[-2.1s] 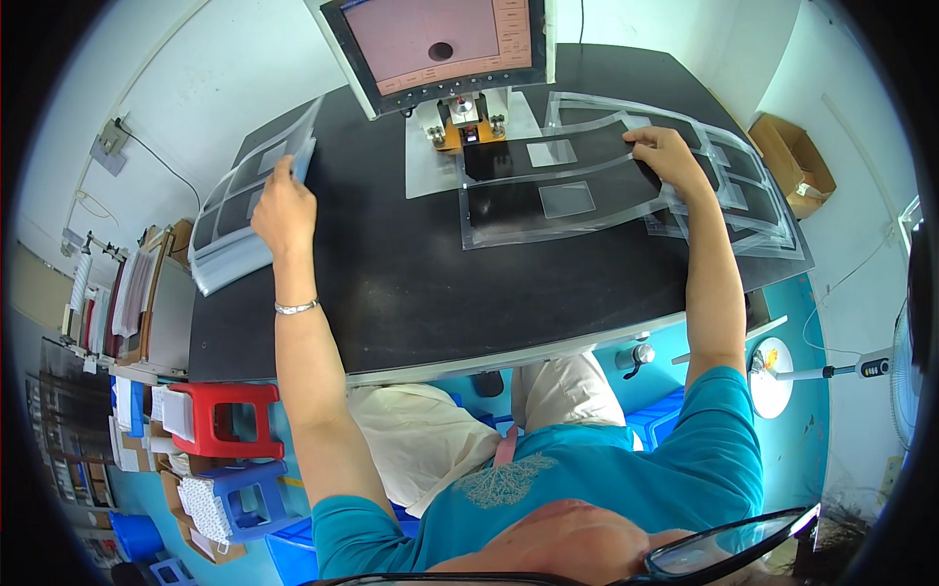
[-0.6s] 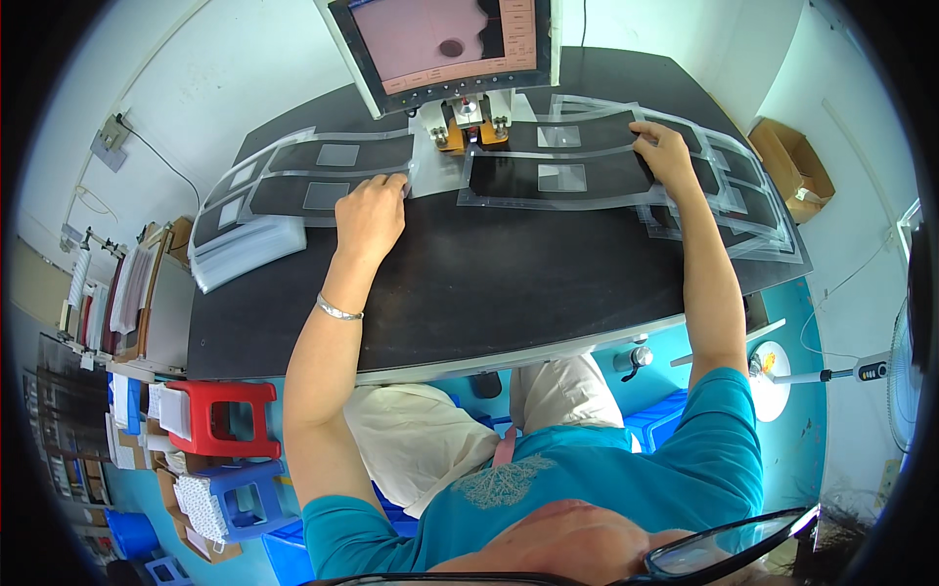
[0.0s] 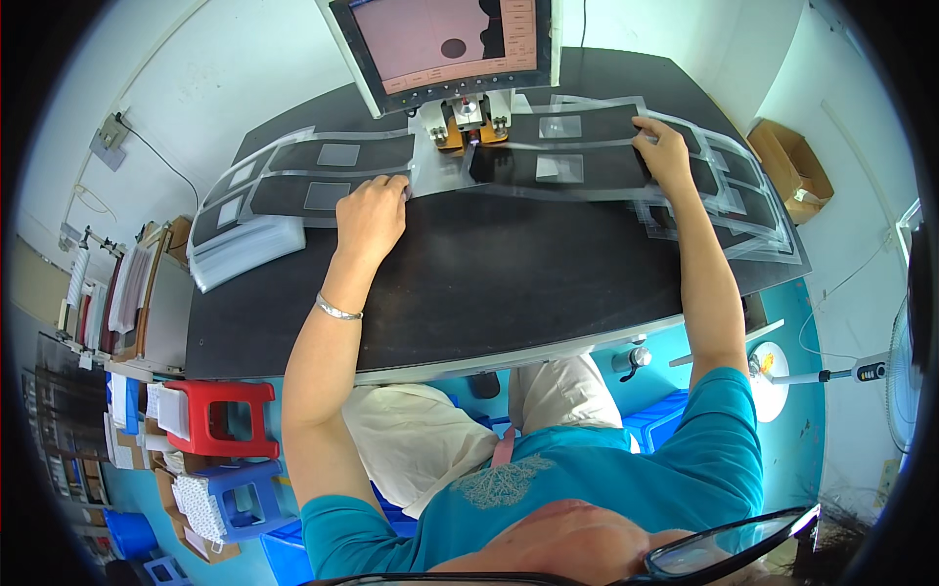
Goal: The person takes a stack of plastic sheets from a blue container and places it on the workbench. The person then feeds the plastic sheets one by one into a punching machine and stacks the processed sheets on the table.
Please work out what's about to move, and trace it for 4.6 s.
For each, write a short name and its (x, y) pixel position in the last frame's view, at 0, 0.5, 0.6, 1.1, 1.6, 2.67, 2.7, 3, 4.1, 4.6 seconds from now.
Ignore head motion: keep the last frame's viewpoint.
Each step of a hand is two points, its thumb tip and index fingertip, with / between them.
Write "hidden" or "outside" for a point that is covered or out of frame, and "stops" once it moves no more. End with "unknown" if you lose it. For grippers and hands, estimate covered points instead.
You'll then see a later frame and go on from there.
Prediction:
black plastic sheet with two clear windows: (560, 146) (566, 131) (567, 131) (567, 132) (630, 141) (623, 136) stops
black plastic sheet with two clear windows: (332, 174) (336, 176) (336, 176) (336, 170) (386, 200) (397, 181) (395, 180) (392, 174) (386, 162) (387, 156)
left hand: (398, 195)/(401, 184) (401, 199)/(405, 185) (400, 200)/(405, 184) (398, 195)/(411, 174) (451, 232)/(471, 211) (437, 226)/(464, 203) (437, 221)/(462, 197) (437, 206)/(459, 178) (402, 201)/(428, 180) (404, 191)/(429, 162)
right hand: (636, 140)/(634, 122) (635, 131)/(639, 111) (635, 131)/(639, 111) (631, 130)/(638, 111) (689, 144)/(700, 127) (624, 147)/(625, 128) (623, 146)/(624, 128) (624, 146)/(623, 129) stops

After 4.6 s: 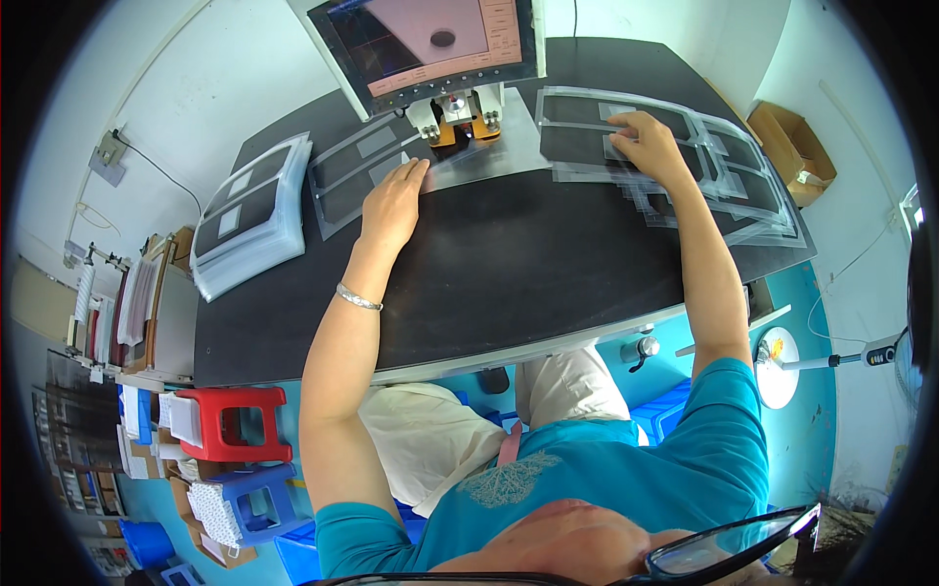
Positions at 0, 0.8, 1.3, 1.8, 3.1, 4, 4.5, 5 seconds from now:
black plastic sheet with two clear windows: (381, 157) (434, 184) (556, 172) (556, 165) (553, 145) (557, 120) (556, 120) (613, 122)
black plastic sheet with two clear windows: (236, 201) (236, 201) (236, 201) (236, 202) (332, 195) (335, 195) (334, 196) (376, 202)
left hand: (400, 190)/(424, 161) (445, 218)/(474, 186) (308, 162)/(300, 152) (278, 192)/(267, 192) (404, 194)/(410, 182) (409, 201)/(415, 184) (408, 203)/(416, 185) (451, 221)/(461, 200)
right hand: (614, 136)/(612, 119) (565, 151)/(558, 148) (630, 137)/(622, 129) (633, 134)/(626, 126) (629, 128)/(628, 113) (626, 118)/(630, 98) (622, 115)/(629, 99) (678, 124)/(686, 102)

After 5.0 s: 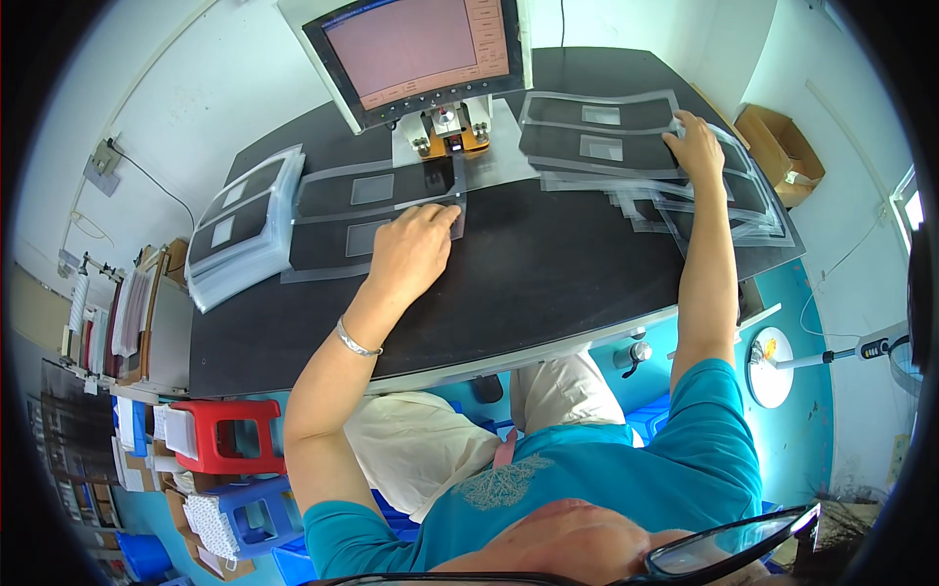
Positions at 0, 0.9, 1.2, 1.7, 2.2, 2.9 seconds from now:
black plastic sheet with two clear windows: (370, 212) (383, 201) (384, 190) (381, 187) (380, 187) (376, 181)
left hand: (443, 231)/(453, 210) (410, 242)/(434, 212) (439, 217)/(441, 191) (436, 213)/(436, 184) (433, 215)/(436, 189) (398, 221)/(417, 201)
right hand: (665, 130)/(673, 108) (609, 140)/(608, 122) stops

